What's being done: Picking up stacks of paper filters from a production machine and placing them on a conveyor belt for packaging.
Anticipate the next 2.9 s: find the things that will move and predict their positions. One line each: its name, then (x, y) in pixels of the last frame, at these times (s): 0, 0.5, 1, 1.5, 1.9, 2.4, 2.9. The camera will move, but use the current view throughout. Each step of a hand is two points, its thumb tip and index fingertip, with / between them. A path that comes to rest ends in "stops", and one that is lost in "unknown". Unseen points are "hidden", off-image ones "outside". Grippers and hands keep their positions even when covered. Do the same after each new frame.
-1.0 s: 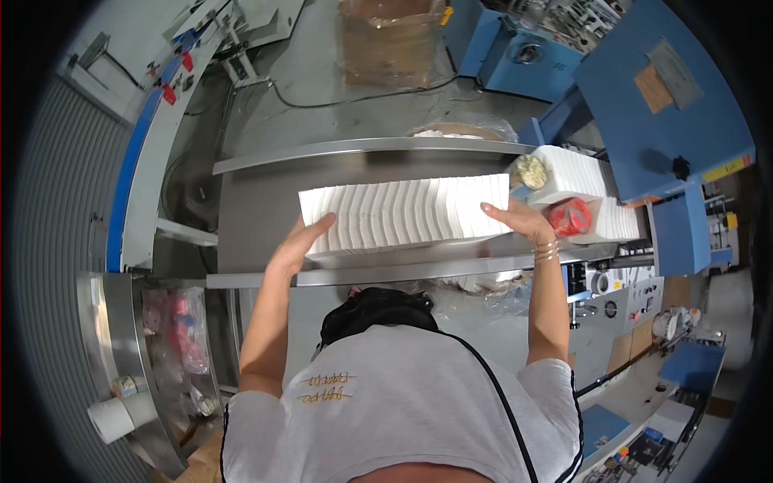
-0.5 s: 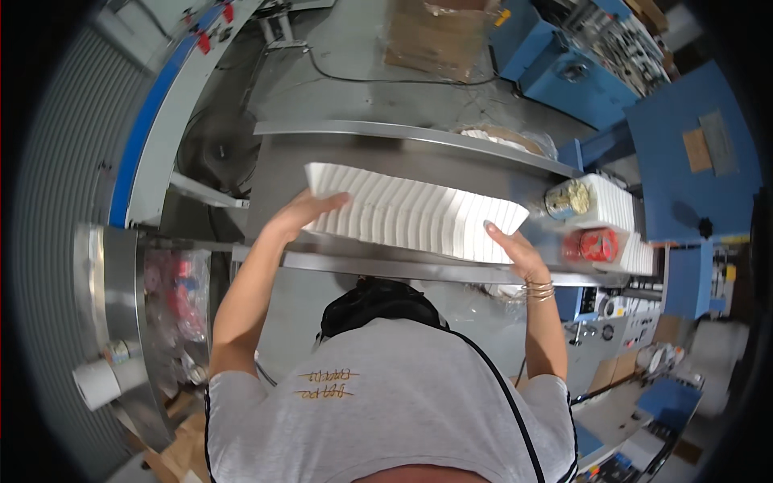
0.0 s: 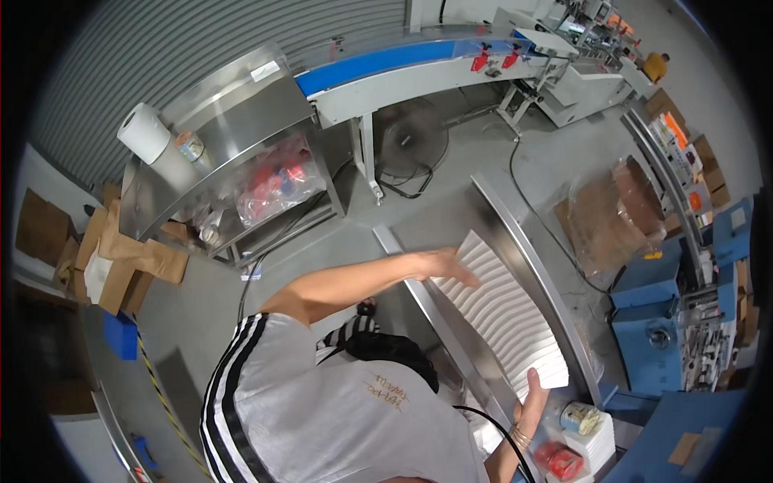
long stack of white paper filters: (507, 316) (360, 145) (241, 130) (247, 122) (261, 113) (258, 121) (256, 120)
left hand: (481, 286)/(480, 254) (298, 144)/(308, 127) (203, 144)/(216, 158) (246, 141)/(259, 157) (309, 104)/(317, 109) (326, 102)/(335, 104) (330, 97)/(333, 101)
right hand: (532, 371)/(543, 360) (422, 167)/(445, 156) (280, 96)/(283, 98) (228, 96)/(240, 85) (213, 132)/(207, 130) (235, 100)/(222, 96) (325, 105)/(317, 101)

